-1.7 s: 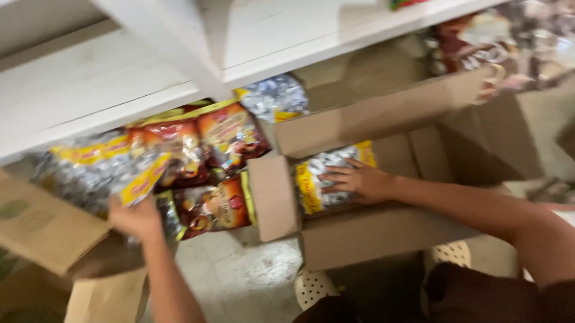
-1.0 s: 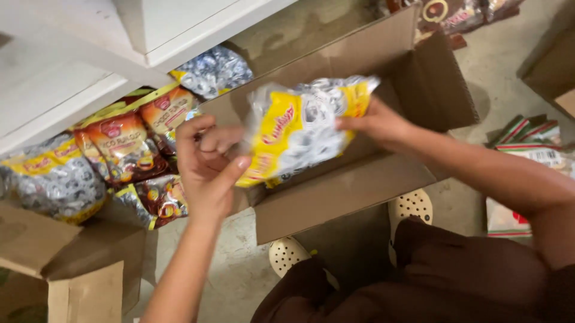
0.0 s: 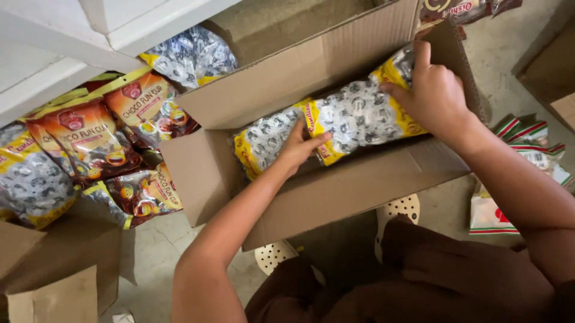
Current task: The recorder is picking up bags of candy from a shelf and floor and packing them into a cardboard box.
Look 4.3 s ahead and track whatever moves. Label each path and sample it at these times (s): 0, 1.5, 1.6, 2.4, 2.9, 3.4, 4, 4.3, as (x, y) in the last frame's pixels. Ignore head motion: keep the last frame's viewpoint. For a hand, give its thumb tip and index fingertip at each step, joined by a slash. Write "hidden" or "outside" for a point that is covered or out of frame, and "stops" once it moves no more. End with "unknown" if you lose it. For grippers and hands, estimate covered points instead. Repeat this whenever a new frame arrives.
yellow-edged bag of silver candies: (272, 141) (276, 147) (280, 146) (277, 155) (284, 162) (284, 169) (270, 161) (270, 161)
yellow-edged bag of silver candies: (367, 112) (355, 112) (357, 112) (359, 120) (357, 126) (365, 121) stops
left hand: (329, 134)/(318, 118) (295, 169)/(289, 131) (304, 146)/(282, 114) (307, 143)/(294, 127) (281, 161)/(266, 139) (277, 174)/(262, 158) (216, 91)/(198, 69) (185, 63)/(184, 51)
right hand: (383, 90)/(419, 49) (346, 133)/(332, 105) (345, 125)/(338, 94) (333, 130)/(330, 108) (326, 147)/(312, 123) (319, 181)/(290, 169) (313, 175)/(290, 154) (320, 169)/(299, 149)

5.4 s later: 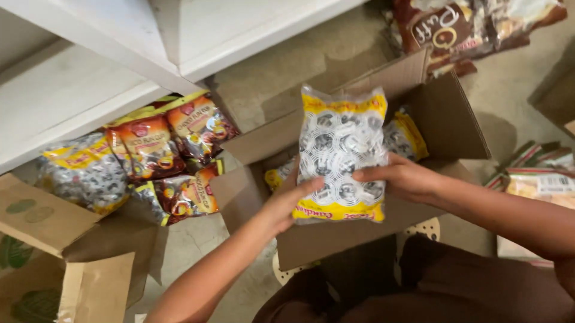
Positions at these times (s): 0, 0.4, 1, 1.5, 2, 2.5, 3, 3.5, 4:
yellow-edged bag of silver candies: (341, 154) (332, 202) (382, 138) (376, 145) (374, 152) (368, 155) (395, 131) stops
yellow-edged bag of silver candies: (85, 172) (85, 172) (85, 172) (85, 172) (85, 172) (85, 172) (85, 172) (97, 162) (160, 160)
left hand: (315, 176)/(315, 149) (307, 206)/(315, 184) (333, 166)/(333, 157) (354, 173)/(345, 169) (345, 186)/(347, 179) (341, 176)/(344, 171) (128, 152)/(89, 156) (131, 157)/(107, 169) (185, 164)/(164, 140)
right hand: (359, 180)/(341, 162) (377, 151)/(352, 165) (424, 136)/(437, 123) (418, 150)/(405, 121) (395, 170)/(392, 141) (368, 173)/(356, 145) (372, 132)/(368, 115) (303, 162)/(283, 143) (199, 184)/(153, 121)

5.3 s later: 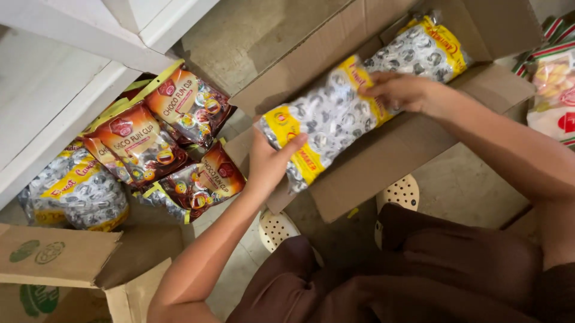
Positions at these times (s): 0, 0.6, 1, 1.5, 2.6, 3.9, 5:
yellow-edged bag of silver candies: (325, 122) (331, 120) (332, 118) (326, 122) (372, 109) stops
yellow-edged bag of silver candies: (85, 193) (85, 193) (85, 193) (85, 193) (86, 177) (335, 174) (409, 79)
left hand: (305, 139)/(285, 119) (307, 167)/(284, 132) (310, 159)/(311, 157) (312, 165)/(308, 162) (137, 177)/(122, 183) (223, 150)/(263, 133) (350, 108)/(346, 103)
right hand: (362, 95)/(355, 91) (365, 108)/(370, 89) (358, 140)/(332, 102) (365, 141)/(332, 104) (308, 152)/(297, 139) (353, 155)/(334, 157) (424, 63)/(451, 6)

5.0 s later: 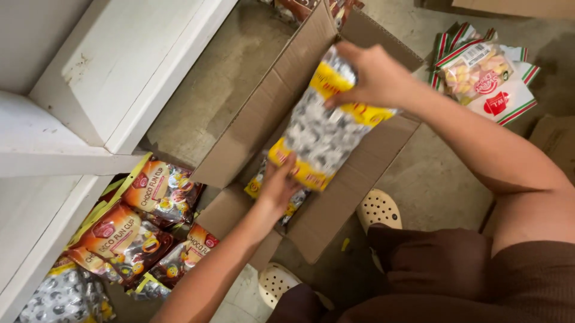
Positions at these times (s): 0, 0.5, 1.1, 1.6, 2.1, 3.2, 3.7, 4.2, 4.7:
yellow-edged bag of silver candies: (268, 187) (268, 187) (268, 187) (303, 162) (296, 163) stops
yellow-edged bag of silver candies: (328, 121) (345, 106) (341, 108) (364, 91) (358, 72) stops
yellow-edged bag of silver candies: (58, 296) (58, 296) (58, 296) (58, 296) (58, 296) (99, 266) (104, 263) (124, 281) (123, 295)
left hand: (290, 157)/(289, 151) (321, 131)/(315, 129) (323, 149)/(300, 136) (306, 183)/(296, 148) (319, 174)/(311, 136) (122, 295)/(127, 290) (136, 281)/(137, 284) (173, 293)/(174, 294) outside
right hand: (328, 109)/(334, 58) (365, 76)/(359, 39) (352, 115)/(352, 69) (341, 129)/(322, 80) (332, 140)/(304, 103) (296, 165)/(266, 150) (295, 164)/(269, 152) (289, 161)/(269, 149) (286, 163)/(268, 155)

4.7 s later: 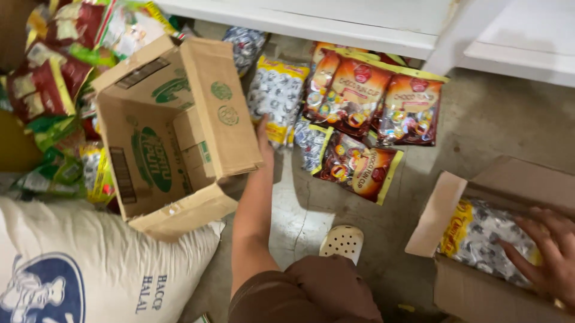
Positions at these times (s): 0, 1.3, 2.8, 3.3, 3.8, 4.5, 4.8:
yellow-edged bag of silver candies: (277, 99) (536, 263) (522, 253) (505, 260) stops
yellow-edged bag of silver candies: hidden (286, 98) (286, 98) (286, 98) (288, 89) (508, 196) outside
left hand: (260, 115)/(243, 113) (484, 246)/(489, 232) (472, 263)/(484, 262) (281, 124)/(282, 132) (280, 100)/(281, 98) (407, 214)/(428, 154) (497, 244)/(525, 194)
right hand: (506, 241)/(521, 222) outside (554, 303)/outside (503, 253)/(524, 227) (496, 250)/(506, 229) outside outside

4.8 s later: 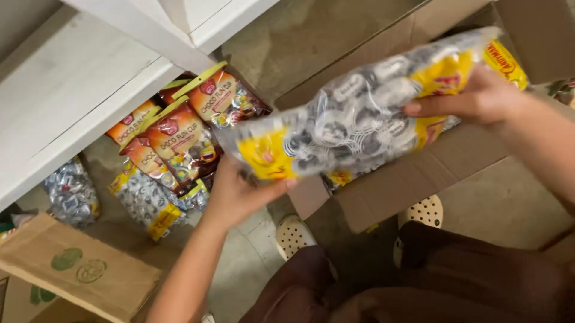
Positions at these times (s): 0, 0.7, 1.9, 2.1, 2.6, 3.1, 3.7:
yellow-edged bag of silver candies: (363, 148) (363, 148) (358, 158) (361, 155) (360, 148) (367, 169) (353, 168)
yellow-edged bag of silver candies: (359, 115) (373, 98) (356, 108) (354, 108) (345, 104) (348, 125) (329, 124)
left hand: (291, 186)/(276, 136) (334, 132)/(334, 96) (354, 134)/(362, 86) (344, 122)/(346, 93) (330, 137)/(324, 100) (349, 125)/(358, 103) (348, 108)/(343, 98)
right hand: (408, 111)/(394, 84) (409, 91)/(370, 81) (395, 143)/(402, 138) (399, 148)/(406, 144) (392, 105)/(387, 92) (360, 146)/(357, 132) (356, 141)/(364, 137)

